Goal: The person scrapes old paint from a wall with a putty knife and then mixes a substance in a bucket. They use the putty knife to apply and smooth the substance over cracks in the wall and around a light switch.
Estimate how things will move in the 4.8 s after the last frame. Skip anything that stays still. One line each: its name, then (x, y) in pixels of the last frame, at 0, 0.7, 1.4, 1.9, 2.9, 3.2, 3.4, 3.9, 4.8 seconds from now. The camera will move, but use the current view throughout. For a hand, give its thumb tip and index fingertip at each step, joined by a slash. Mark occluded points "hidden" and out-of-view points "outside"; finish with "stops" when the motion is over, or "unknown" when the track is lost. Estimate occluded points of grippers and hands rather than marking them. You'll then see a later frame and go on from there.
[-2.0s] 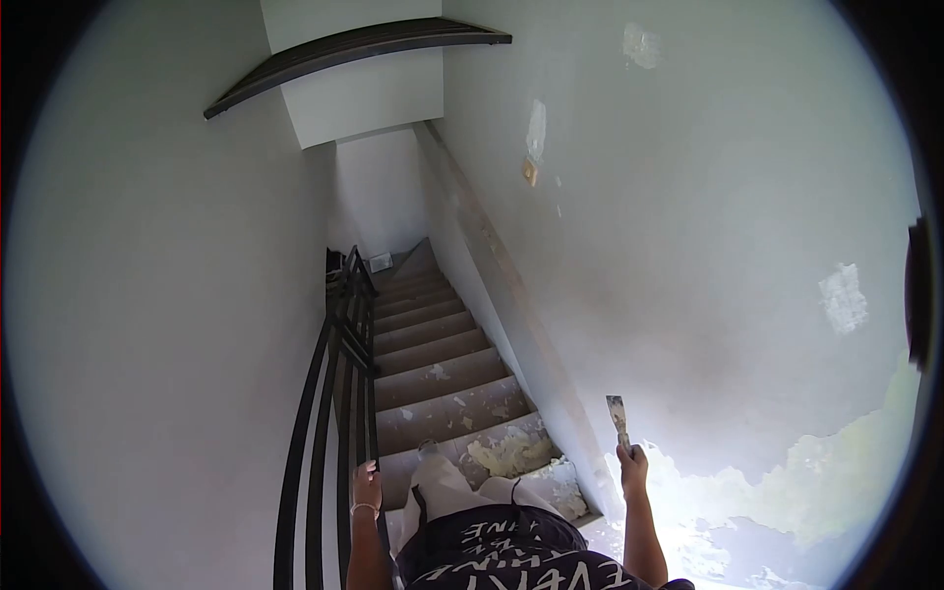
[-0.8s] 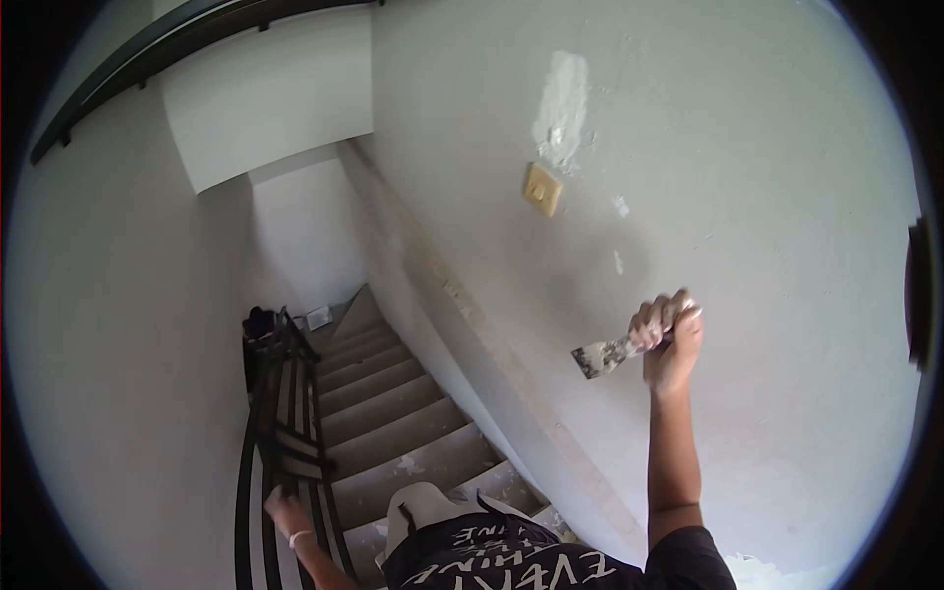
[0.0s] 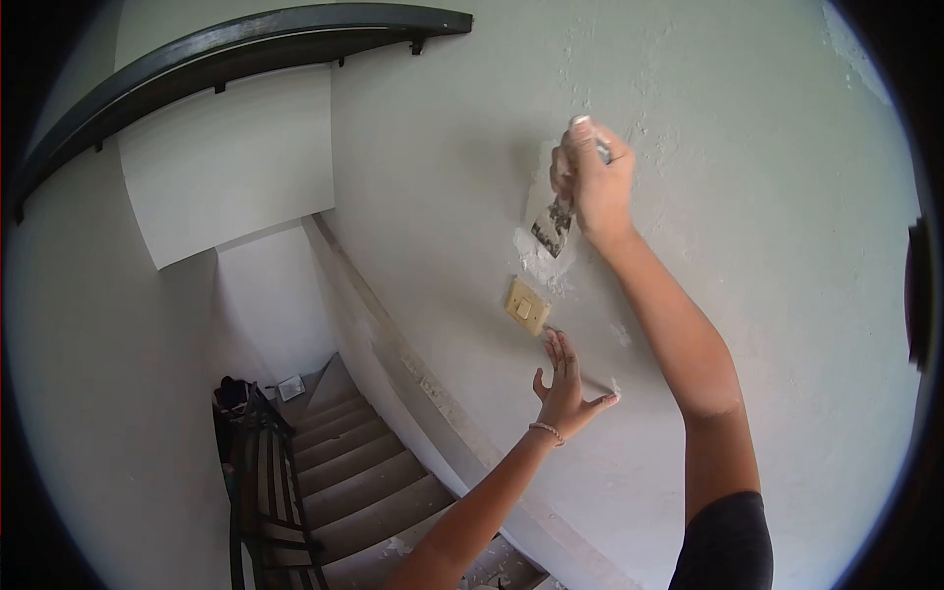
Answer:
putty knife with dark handle: (562, 211) (537, 212) (534, 202) (540, 204) (593, 178) (626, 175) (642, 178) (639, 171) (602, 188)
left hand: (617, 397)/(559, 337) (593, 390)/(559, 335) (588, 389)/(559, 335) unknown
right hand: (572, 119)/(572, 162) (547, 122)/(548, 159) (536, 122)/(539, 160) (550, 117)/(553, 157) (693, 92)/(661, 135) (726, 91)/(688, 134) (729, 86)/(691, 130) (716, 62)/(677, 107) (647, 63)/(611, 119)

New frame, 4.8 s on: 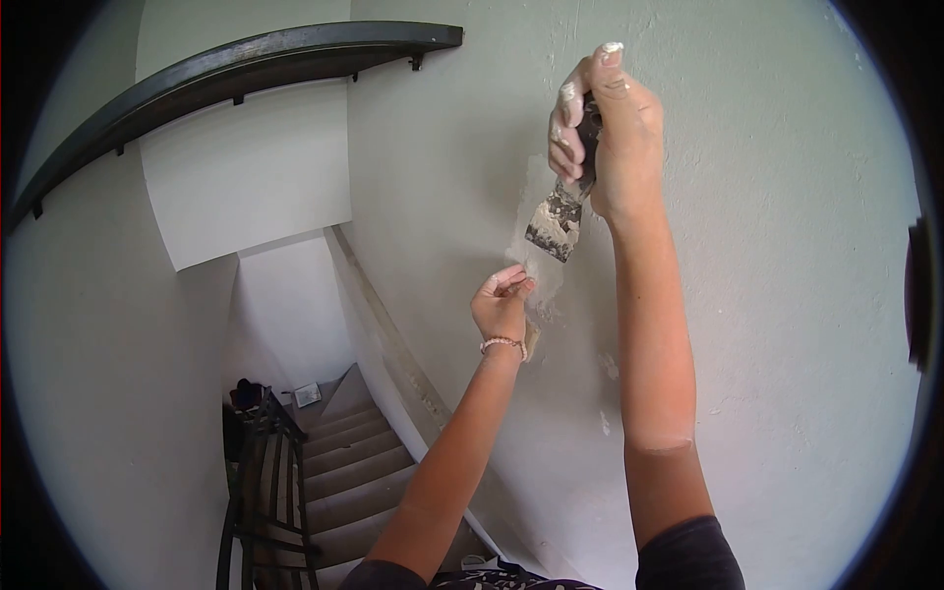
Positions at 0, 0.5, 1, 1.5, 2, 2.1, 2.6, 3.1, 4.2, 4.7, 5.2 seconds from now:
putty knife with dark handle: (566, 199) (534, 208) (526, 205) (531, 199) (533, 193) (534, 193) (536, 193) (538, 193) (540, 191) (540, 223) (530, 237)
left hand: (529, 282)/(520, 267) (523, 280)/(504, 269) (536, 282)/(495, 259) (529, 278)/(520, 251) (528, 278)/(525, 255) (528, 277)/(525, 255) (505, 270)/(506, 248) (529, 267)/(515, 245) (507, 251)/(512, 240) (518, 268)/(516, 251) (509, 292)/(513, 263)
right hand: (609, 42)/(576, 116) (500, 115)/(521, 161) (493, 111)/(519, 157) (507, 98)/(527, 147) (522, 87)/(534, 140) (517, 89)/(533, 141) (519, 88)/(533, 140) (524, 85)/(538, 140) (529, 82)/(540, 135) (483, 114)/(508, 154) (462, 131)/(494, 164)

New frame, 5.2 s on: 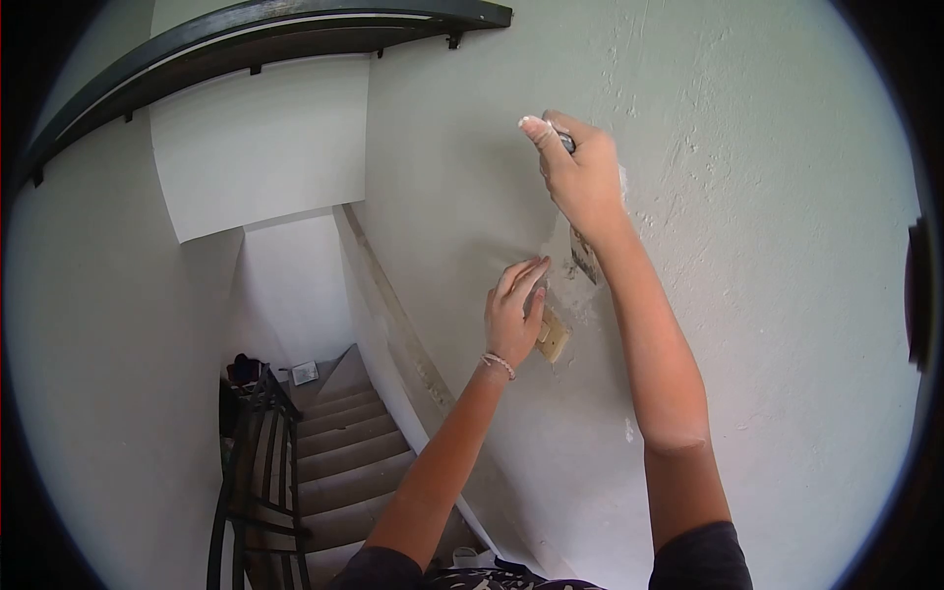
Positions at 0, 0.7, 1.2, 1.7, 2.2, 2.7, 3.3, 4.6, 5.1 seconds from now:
putty knife with dark handle: (580, 239) (580, 227) (577, 229) (564, 243) (599, 205) (606, 201) (606, 199) (604, 202) (579, 225)
left hand: (538, 290)/(546, 262) (535, 293)/(546, 260) (533, 299)/(543, 263) (537, 295)/(544, 268) (565, 269)/(558, 255) (546, 270)/(554, 262) (539, 285)/(568, 267) (538, 319)/(560, 302) (502, 344)/(510, 319)
right hand: (520, 119)/(546, 157) (535, 110)/(554, 157) (533, 116)/(547, 156) (508, 124)/(526, 159) (598, 65)/(602, 134) (609, 64)/(606, 129) (612, 63)/(604, 124) (606, 71)/(603, 133) (548, 117)/(556, 163)

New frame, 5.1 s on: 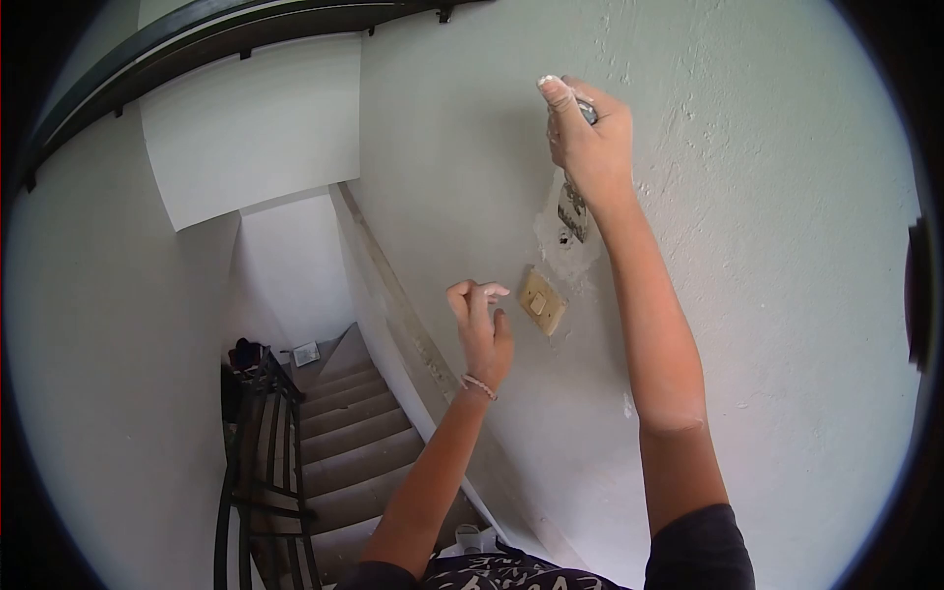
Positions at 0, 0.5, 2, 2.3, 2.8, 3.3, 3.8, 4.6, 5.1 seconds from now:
putty knife with dark handle: (572, 192) (547, 218) (686, 339) (730, 494) (730, 538) (721, 537) (721, 534) (587, 261) (598, 247)
left hand: (497, 316)/(504, 290) (444, 364)/(449, 346) (521, 334)/(505, 292) (580, 210)/(538, 171) (663, 391)/(676, 338) (654, 446)/(669, 401) (616, 351)/(580, 306) (492, 457)/(490, 436) (438, 475)/(435, 461)
right hand: (537, 82)/(547, 129) (510, 109)/(521, 150) (813, 313)/(768, 331) (792, 493)/(765, 494) (778, 537)/(756, 540) (770, 535)/(749, 539) (771, 536)/(748, 538) (606, 176)/(606, 219) (611, 163)/(612, 203)

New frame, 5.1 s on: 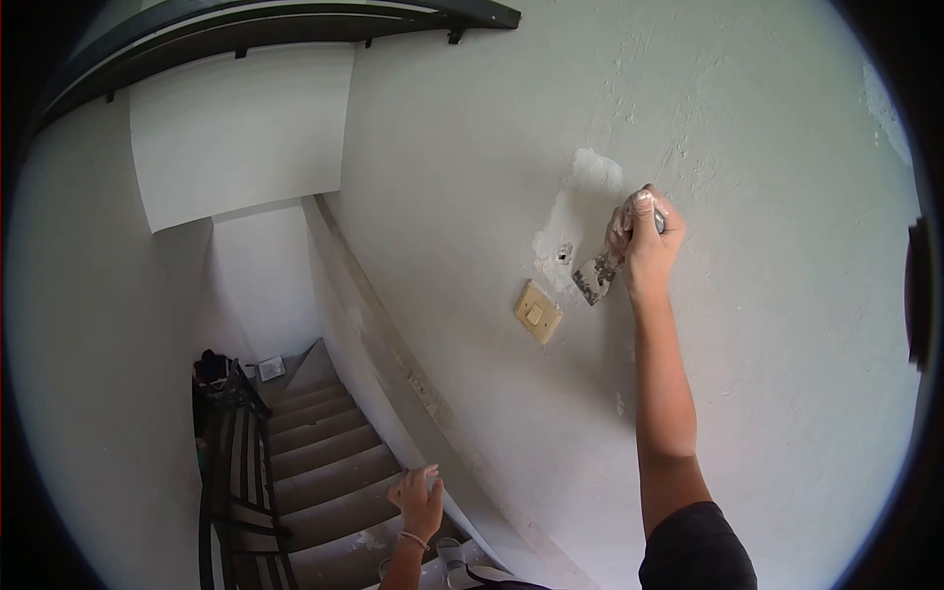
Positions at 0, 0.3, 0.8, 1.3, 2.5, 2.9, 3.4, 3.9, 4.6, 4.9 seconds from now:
putty knife with dark handle: (608, 261) (599, 266) (607, 255) (590, 267) outside outside hidden hidden hidden hidden
left hand: (440, 481)/(435, 468) (433, 491)/(429, 478) (432, 490)/(431, 478) (427, 494)/(423, 483) (664, 496)/(681, 472) outside outside outside unknown
right hand: (622, 192)/(620, 225) (618, 194)/(614, 228) (630, 180)/(623, 213) (612, 196)/(609, 230) outside outside unknown

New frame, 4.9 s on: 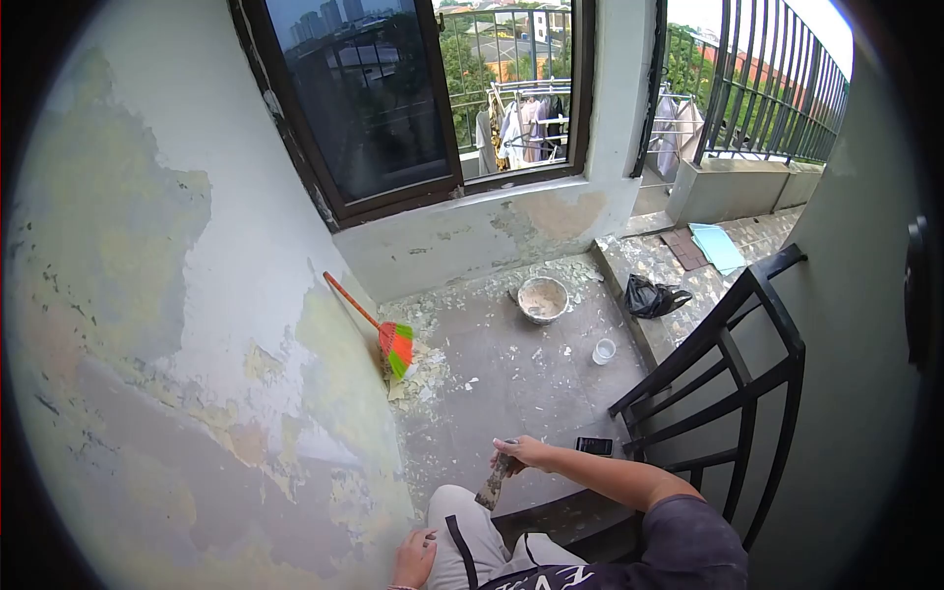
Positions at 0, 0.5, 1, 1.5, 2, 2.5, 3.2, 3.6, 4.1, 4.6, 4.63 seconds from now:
putty knife with dark handle: (497, 473) (557, 380) (575, 299) (547, 283) (539, 291) (541, 290) (560, 264) (526, 180) (413, 209) (284, 485) (291, 504)
left hand: (436, 542)/(431, 531) (400, 363)/(406, 354) (494, 276)/(496, 272) (520, 294)/(519, 298) (515, 290)/(513, 305) (516, 324)/(518, 322) (482, 307)/(477, 319) (416, 340)/(418, 356) (459, 434)/(457, 443) outside outside
right hand: (494, 441)/(493, 463) (569, 383)/(564, 382) (575, 308)/(579, 307) (551, 288)/(551, 290) (541, 294)/(540, 297) (543, 290)/(545, 294) (567, 262)/(561, 265) (532, 184)/(530, 184) (425, 213)/(419, 212) (315, 469)/(314, 464) (319, 484)/(319, 478)

